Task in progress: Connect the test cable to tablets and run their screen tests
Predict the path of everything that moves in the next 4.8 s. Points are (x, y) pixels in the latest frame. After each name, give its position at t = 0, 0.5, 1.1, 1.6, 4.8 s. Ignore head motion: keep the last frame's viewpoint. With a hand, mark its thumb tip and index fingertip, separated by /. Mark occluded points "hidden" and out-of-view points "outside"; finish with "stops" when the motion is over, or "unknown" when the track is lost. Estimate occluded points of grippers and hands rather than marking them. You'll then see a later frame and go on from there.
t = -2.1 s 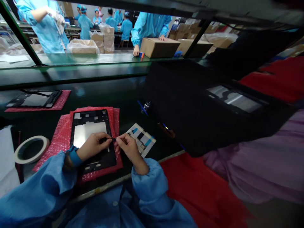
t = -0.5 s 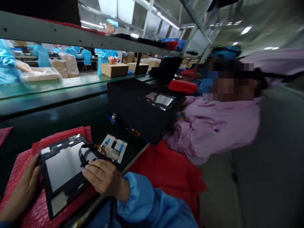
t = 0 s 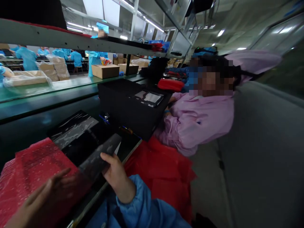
black tablet screen assembly: (85, 144) (60, 162) (52, 152) (59, 149) (62, 150)
right hand: (102, 152)/(97, 147) (102, 156)/(92, 174) (98, 150)/(97, 145) (96, 153)/(94, 149) (44, 188)/(44, 154)

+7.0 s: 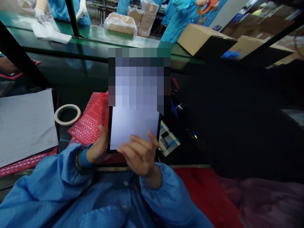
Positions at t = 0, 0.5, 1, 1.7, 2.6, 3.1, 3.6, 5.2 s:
black tablet screen assembly: (135, 108) (136, 106) (136, 108) (138, 106) (140, 106) (138, 104) (139, 106) (131, 114)
left hand: (101, 124)/(131, 126) (99, 124)/(129, 126) (108, 123)/(128, 120) (108, 122)/(132, 128) (110, 122)/(128, 123) (111, 120)/(130, 124) (112, 120)/(129, 124) (117, 125)/(125, 128)
right hand: (121, 147)/(120, 148) (180, 96)/(174, 101) (177, 96)/(166, 97) (171, 101)/(164, 103) (172, 103)/(166, 102) (170, 103)/(167, 104) (171, 102)/(166, 104) (177, 105)/(163, 110)

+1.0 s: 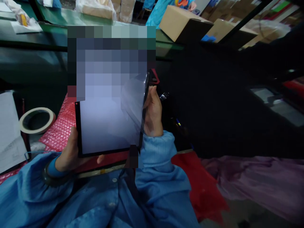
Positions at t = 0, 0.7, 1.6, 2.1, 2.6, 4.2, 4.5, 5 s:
black tablet screen assembly: (112, 103) (115, 101) (117, 101) (114, 99) (115, 101) (109, 110) (107, 110) (115, 113)
left hand: (77, 126)/(102, 119) (79, 125)/(109, 126) (82, 124)/(106, 122) (81, 123)/(106, 123) (82, 122)/(106, 122) (92, 125)/(104, 127) (102, 134)/(104, 127) (106, 145)/(109, 133)
right hand: (155, 85)/(145, 88) (150, 91)/(143, 94) (151, 93)/(145, 93) (150, 93)/(147, 95) (150, 92)/(146, 95) (155, 95)/(143, 102) (145, 95)/(144, 88) (106, 99)/(98, 101)

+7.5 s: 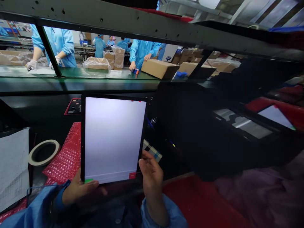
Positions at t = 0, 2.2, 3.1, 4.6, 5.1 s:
black tablet screen assembly: (114, 139) (116, 148) (115, 147) (115, 144) (117, 142)
left hand: (100, 180)/(103, 171) (98, 177)/(103, 183) (101, 182)/(105, 177) (105, 179)/(110, 171) (103, 178)/(110, 169)
right hand: (138, 157)/(137, 151) (145, 162)/(139, 155) (171, 204)/(144, 166) (158, 162)/(152, 146) (117, 182)/(118, 174)

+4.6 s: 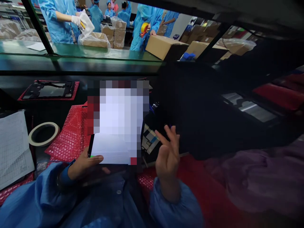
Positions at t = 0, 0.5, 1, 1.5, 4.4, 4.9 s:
black tablet screen assembly: (117, 127) (118, 125) (119, 126) (116, 123) hidden (103, 137)
left hand: (107, 158)/(112, 152) (106, 157)/(112, 150) (106, 159)/(111, 153) (100, 155)/(108, 157) (97, 141)/(105, 138) (76, 127)/(83, 122)
right hand: (161, 143)/(156, 128) (119, 161)/(120, 154) (125, 168)/(131, 154) (160, 155)/(156, 143) unknown

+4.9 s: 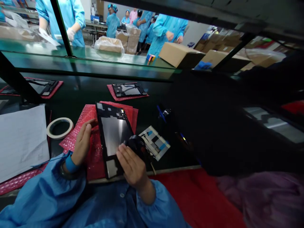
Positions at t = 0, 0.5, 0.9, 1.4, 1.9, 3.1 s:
black tablet screen assembly: (115, 136) (112, 140) (111, 140) (110, 140) (110, 139) (109, 138)
blue pen: (161, 114) (161, 114) (161, 114) (161, 114) (161, 110) (179, 155)
left hand: (91, 124)/(96, 120) (104, 131)/(107, 120) (130, 150)/(130, 149) (124, 146)/(121, 147) (101, 122)/(98, 113) (96, 118)/(92, 120)
right hand: (122, 163)/(115, 152) (143, 148)/(139, 140) (138, 151)/(134, 152) (146, 145)/(143, 144) (160, 117)/(160, 116) (158, 136)/(155, 143)

